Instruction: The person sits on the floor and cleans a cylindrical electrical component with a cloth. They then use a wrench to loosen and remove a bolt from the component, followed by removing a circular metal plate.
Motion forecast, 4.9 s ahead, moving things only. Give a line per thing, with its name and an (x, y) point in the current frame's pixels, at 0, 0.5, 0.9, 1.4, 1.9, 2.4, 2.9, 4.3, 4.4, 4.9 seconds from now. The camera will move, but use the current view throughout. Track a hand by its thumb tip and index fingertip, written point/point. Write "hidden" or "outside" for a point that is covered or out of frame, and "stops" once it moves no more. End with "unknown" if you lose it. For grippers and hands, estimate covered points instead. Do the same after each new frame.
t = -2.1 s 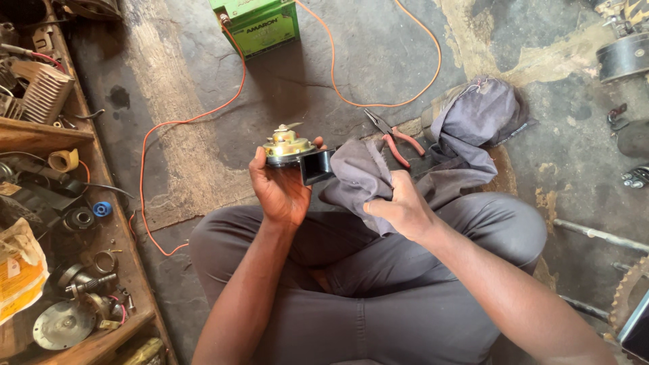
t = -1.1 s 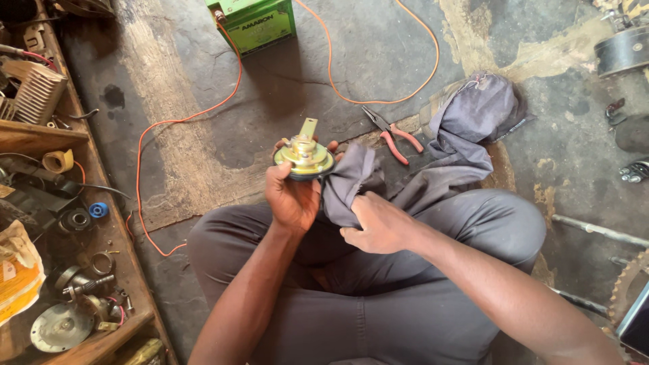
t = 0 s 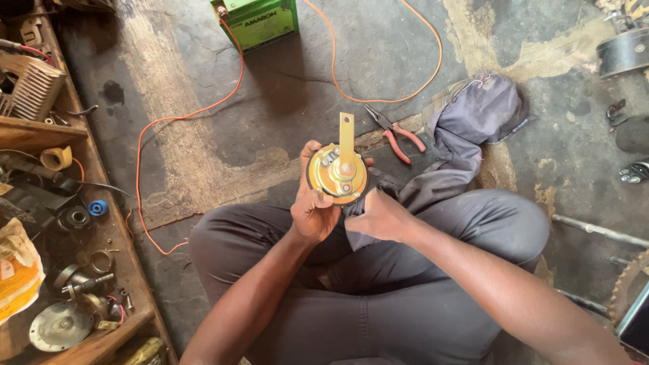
gold and black electric horn with bracket: (338, 174) (284, 157) (295, 158) (304, 170) (308, 173) (314, 177) (304, 183) (300, 174) (300, 174) (296, 167)
grey-purple cloth: (451, 162) (462, 150) (594, 123) (559, 149) (547, 143) (541, 150) stops
left hand: (331, 201)/(323, 141) (269, 164)/(262, 135) (277, 173)/(276, 122) (273, 156)/(303, 129) (281, 158)/(306, 130) (301, 164)/(310, 136) (274, 160)/(294, 143) (271, 152)/(289, 137) (269, 152)/(290, 136) (266, 149)/(288, 128)
right hand: (349, 219)/(346, 184) (409, 176)/(423, 178) (538, 117)/(560, 123) (570, 136)/(598, 142) (546, 156)/(576, 167) (381, 206)/(385, 182) (636, 244)/(633, 225) (493, 235)/(502, 232) (501, 230)/(510, 228) (514, 132)/(529, 116)

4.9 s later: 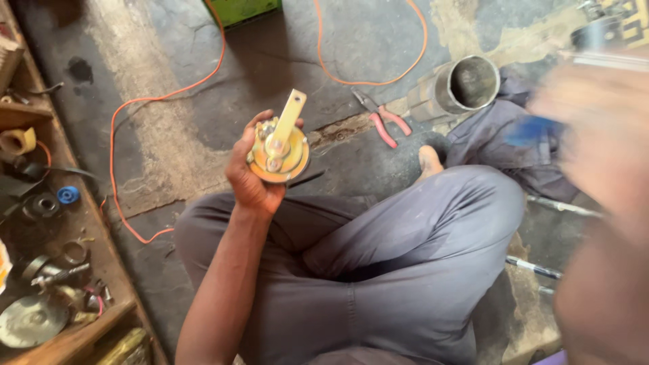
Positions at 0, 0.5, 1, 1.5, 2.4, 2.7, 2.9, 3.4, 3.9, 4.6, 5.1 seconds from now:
gold and black electric horn with bracket: (279, 152) (273, 140) (274, 141) (278, 132) (276, 128) (278, 129) (279, 132) (290, 143) (283, 132) (290, 139) (280, 133)
small silver wrench: (606, 61) (366, 119) (353, 138) (362, 142) (327, 160) (321, 163) (319, 173) (333, 173) (327, 174) (337, 161) (320, 173)
blue-handled screwdriver: (537, 130) (392, 148) (375, 142) (333, 128) stops
left hand: (246, 132)/(269, 111) (256, 127)/(254, 101) (241, 124)/(271, 107) (239, 124)/(270, 112) (266, 126)/(254, 104) (275, 127)/(259, 104) (291, 133)/(262, 105) (308, 146)/(284, 114) (292, 130)/(267, 106) (305, 144)/(283, 113) (287, 130)/(265, 108)
right hand: (496, 120)/(511, 105) (370, 136)/(376, 126) (353, 141)/(337, 129) (359, 136)/(358, 126) (330, 167)/(328, 163) (326, 170)/(325, 162) (318, 174)/(310, 165) (339, 173)/(323, 164) (323, 174)/(319, 175) (347, 160)/(333, 157) (318, 170)/(314, 174)

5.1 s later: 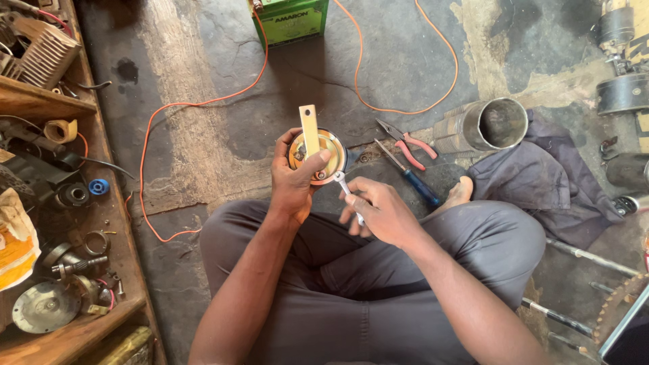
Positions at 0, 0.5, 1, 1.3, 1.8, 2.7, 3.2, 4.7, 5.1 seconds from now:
small silver wrench: (351, 199) (363, 194) (351, 198) (375, 186) (353, 196) (371, 179) (360, 196) (345, 202) (375, 174)
left hand: (325, 154)/(304, 130) (329, 156)/(308, 131) (325, 154)/(306, 132) (337, 161)/(318, 133) (323, 152)/(303, 131) (337, 159)/(318, 133) (323, 149)/(305, 130) (328, 154)/(310, 135) (324, 151)/(311, 136)
right hand: (350, 196)/(344, 199) (364, 195)/(358, 197) (350, 196)/(344, 195) (379, 183)/(370, 182) (352, 191)/(348, 193) (375, 176)/(370, 174) (357, 192)/(355, 193) (345, 196)/(344, 195) (348, 185)/(366, 169)

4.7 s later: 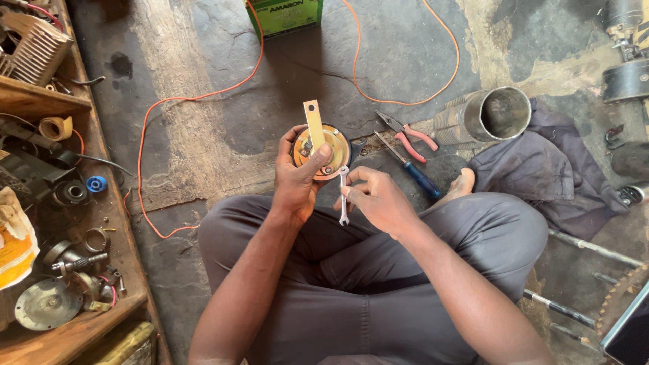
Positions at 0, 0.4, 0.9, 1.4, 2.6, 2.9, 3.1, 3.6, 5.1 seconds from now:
gold and black electric horn with bracket: (321, 152) (322, 153) (324, 157) (321, 158) (331, 165) (337, 166) (340, 166) (333, 162) (293, 142)
small silver wrench: (344, 196) (374, 167) (373, 168) (370, 170) (378, 168) (376, 168) (381, 167) (376, 169) (371, 104)
left hand: (326, 147)/(308, 128) (322, 144)/(309, 129) (322, 146)/(314, 131) (320, 146)/(311, 133) (324, 150)/(316, 144) (333, 150)/(325, 146) (338, 152)/(326, 148) (330, 145)/(320, 142) (287, 127)/(277, 129)
right hand: (344, 189)/(342, 189) (346, 178)/(365, 162) (349, 169)/(359, 162) (346, 173)/(356, 162) (358, 175)/(361, 170) (357, 176)/(364, 164) (363, 177)/(368, 171) (357, 172)/(361, 165) (344, 127)/(349, 125)

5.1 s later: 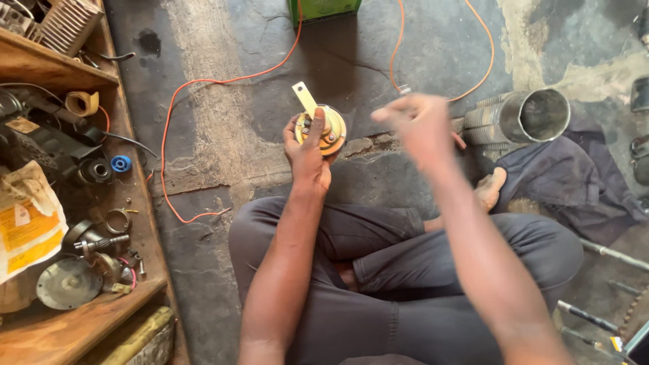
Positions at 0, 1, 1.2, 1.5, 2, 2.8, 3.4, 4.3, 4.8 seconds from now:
gold and black electric horn with bracket: (320, 130) (353, 136) (353, 138) (352, 138) (351, 137) (309, 122) (350, 130) (363, 125) (344, 124)
small silver wrench: (407, 95) (389, 150) (382, 153) (375, 156) (384, 150) (374, 112) (409, 135) (408, 124) (376, 170)
left hand: (318, 114)/(303, 115) (368, 132)/(339, 115) (367, 132)/(338, 118) (365, 131)/(335, 118) (365, 131)/(336, 118) (311, 110)/(287, 106) (345, 120)/(334, 107) (361, 131)/(343, 98) (342, 121)/(323, 98)
right hand: (377, 117)/(381, 115) (379, 149)/(382, 138) (377, 153)/(382, 141) (371, 156)/(379, 141) (382, 148)/(387, 136) (366, 115)/(367, 111) (386, 137)/(384, 140) (408, 127)/(394, 123) (376, 167)/(363, 163)

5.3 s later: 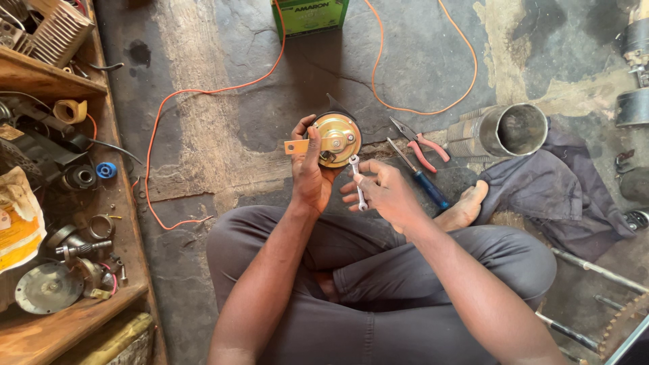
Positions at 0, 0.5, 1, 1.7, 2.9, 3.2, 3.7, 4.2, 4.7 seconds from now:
small silver wrench: (358, 182) (356, 183) (354, 182) (358, 175) (368, 176) (371, 175) (365, 185) (369, 170) (364, 177)
left hand: (311, 129)/(312, 116) (315, 132)/(309, 116) (322, 134)/(309, 117) (324, 137)/(305, 120) (332, 139)/(320, 121) (335, 138)/(324, 121) (323, 132)/(312, 119) (334, 135)/(320, 116) (325, 131)/(312, 116)
right hand: (356, 175)/(350, 174) (354, 175)/(349, 175) (353, 172)/(345, 174) (353, 171)/(349, 176) (367, 179)/(359, 175) (379, 180)/(366, 175) (361, 179)/(358, 185) (371, 167)/(369, 167) (362, 175)/(363, 181)

